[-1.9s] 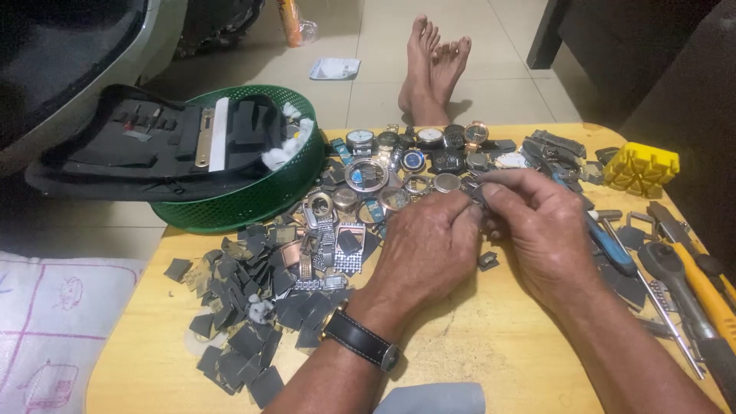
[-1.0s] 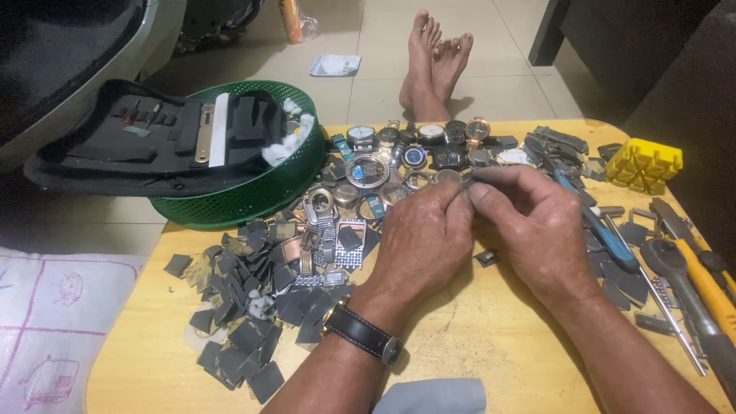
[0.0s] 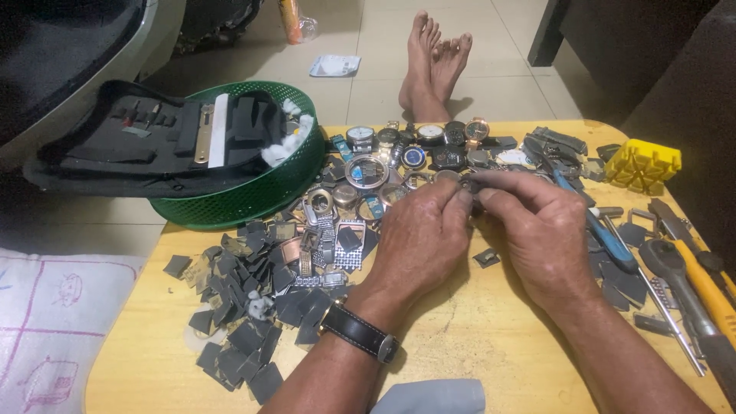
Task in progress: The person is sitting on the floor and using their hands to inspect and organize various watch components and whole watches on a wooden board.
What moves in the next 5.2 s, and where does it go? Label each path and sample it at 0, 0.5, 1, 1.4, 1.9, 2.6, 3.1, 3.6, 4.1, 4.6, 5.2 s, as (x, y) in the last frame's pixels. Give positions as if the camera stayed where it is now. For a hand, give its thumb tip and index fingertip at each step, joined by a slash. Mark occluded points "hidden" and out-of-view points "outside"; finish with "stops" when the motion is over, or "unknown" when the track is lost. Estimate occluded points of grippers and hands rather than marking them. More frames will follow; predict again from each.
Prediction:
left hand: (461, 195)/(466, 222) (465, 203)/(482, 223) (468, 208)/(480, 231) (466, 205)/(477, 228) (463, 201)/(474, 224) (469, 205)/(472, 237) (464, 201)/(469, 232) (466, 206)/(469, 240) (465, 203)/(466, 238) (455, 205)/(458, 234) (465, 190)/(472, 220)
right hand: (485, 200)/(474, 177) (496, 192)/(488, 171) (499, 191)/(490, 169) (493, 184)/(482, 170) (491, 188)/(482, 169) (490, 197)/(489, 180) (491, 193)/(488, 181) (491, 192)/(490, 181) (498, 186)/(493, 179) (502, 186)/(496, 176) (496, 189)/(476, 180)

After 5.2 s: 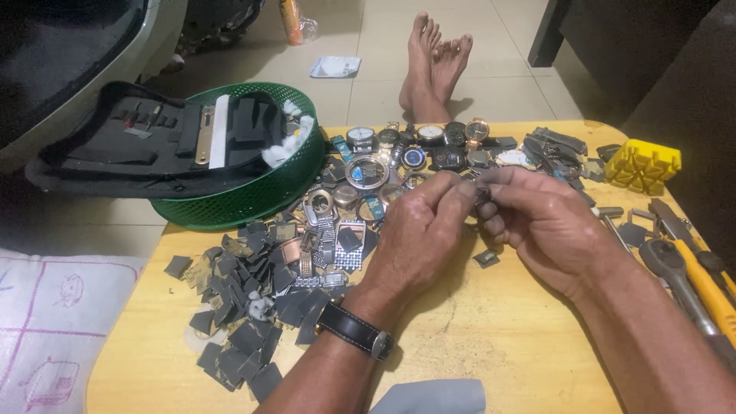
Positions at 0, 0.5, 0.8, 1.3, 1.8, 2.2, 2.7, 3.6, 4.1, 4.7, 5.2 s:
left hand: (464, 189)/(471, 219) (467, 199)/(469, 231) (463, 210)/(467, 222) (463, 208)/(464, 218) (473, 215)/(480, 223) (471, 217)/(479, 230) (471, 207)/(481, 218) (473, 214)/(482, 216) (471, 217)/(482, 221) (462, 197)/(476, 193) (457, 192)/(477, 194)
right hand: (495, 189)/(475, 180) (491, 191)/(470, 172) (481, 194)/(471, 184) (477, 193)/(476, 186) (482, 195)/(481, 178) (482, 199)/(475, 179) (482, 200)/(476, 181) (488, 192)/(479, 178) (487, 192)/(484, 172) (484, 179)/(470, 188) (494, 181)/(476, 192)

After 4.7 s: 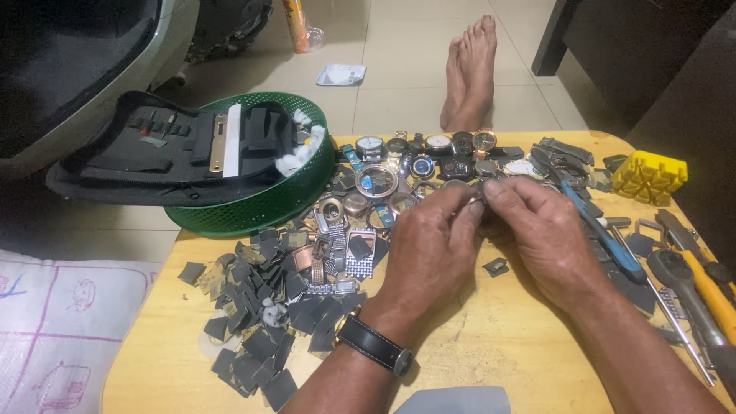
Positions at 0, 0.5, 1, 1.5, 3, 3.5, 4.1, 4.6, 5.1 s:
left hand: (470, 206)/(484, 201) (465, 201)/(484, 202) (464, 203)/(482, 209) (459, 198)/(477, 203) (474, 208)/(488, 206) (466, 201)/(483, 200) (463, 203)/(477, 202) (459, 207)/(473, 199) (465, 199)/(481, 216)
right hand: (491, 187)/(476, 195) (500, 189)/(482, 200) (500, 187)/(499, 175) (476, 197)/(476, 181) (500, 196)/(496, 183) (497, 200)/(491, 185) (502, 199)/(493, 182) (499, 196)/(500, 178) (469, 213)/(477, 196)

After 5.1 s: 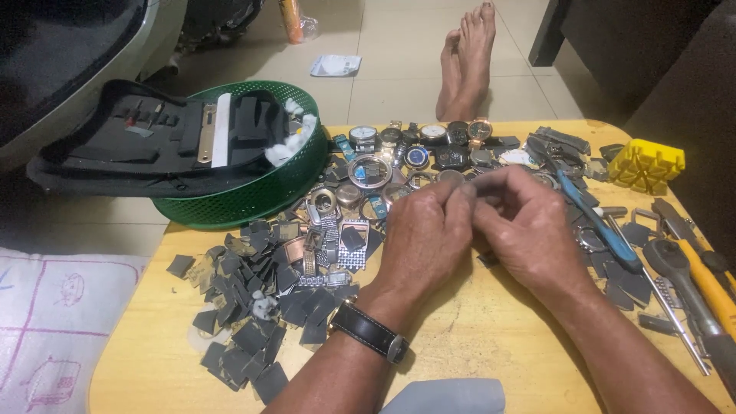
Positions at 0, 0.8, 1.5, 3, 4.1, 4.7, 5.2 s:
left hand: (458, 192)/(475, 209) (452, 190)/(471, 219) (458, 199)/(472, 192) (455, 188)/(479, 197) (461, 209)/(482, 199) (459, 205)/(480, 184) (461, 213)/(477, 196)
right hand: (463, 206)/(472, 188) (459, 203)/(469, 185) (467, 193)/(463, 173) (497, 181)/(495, 174) (489, 184)/(491, 173) (486, 188)/(485, 166) (486, 188)/(494, 174)

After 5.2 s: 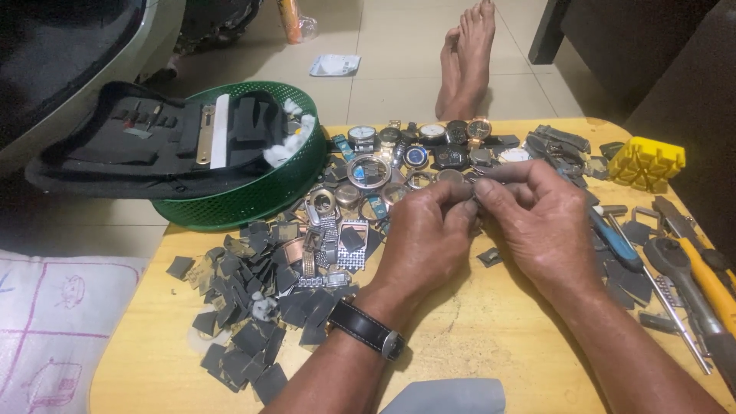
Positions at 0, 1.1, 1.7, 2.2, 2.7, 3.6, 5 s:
small silver metal watch case: (475, 193) (492, 197) (500, 196) (480, 193) (483, 197) (479, 195) (489, 190)
left hand: (459, 213)/(475, 196) (488, 212)/(497, 208) (494, 210)/(506, 202) (476, 214)/(491, 211) (480, 216)/(475, 196) (472, 209)/(464, 180) (485, 196)/(489, 191)
right hand: (484, 188)/(492, 173) (507, 181)/(510, 169) (514, 175)/(518, 167) (489, 193)/(490, 182) (492, 192)/(497, 182) (492, 192)/(490, 182) (512, 176)/(510, 169)

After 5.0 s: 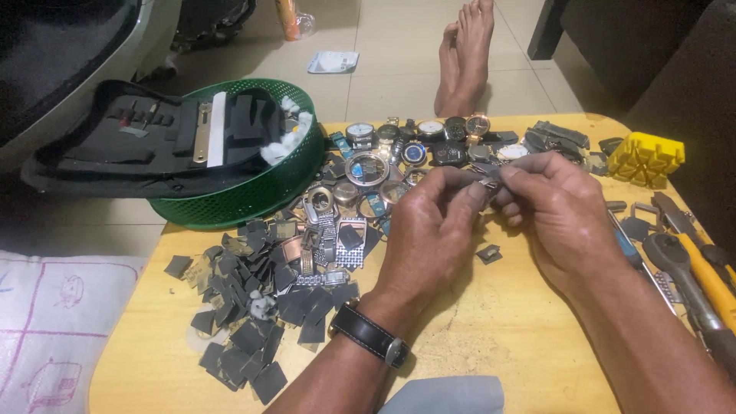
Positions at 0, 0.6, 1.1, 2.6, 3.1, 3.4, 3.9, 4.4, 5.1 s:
left hand: (483, 193)/(488, 188) (476, 192)/(483, 184) (486, 193)/(497, 192) (488, 196)/(500, 196) (473, 200)/(492, 194) (476, 209)/(479, 187) (471, 210)/(465, 176) (472, 207)/(462, 172) (466, 207)/(461, 174)
right hand: (511, 174)/(509, 167) (509, 177)/(501, 176) (509, 170)/(495, 189) (509, 171)/(494, 186) (494, 189)/(480, 174) (495, 191)/(486, 176) (490, 191)/(484, 176) (496, 192)/(486, 180) (487, 192)/(481, 178)

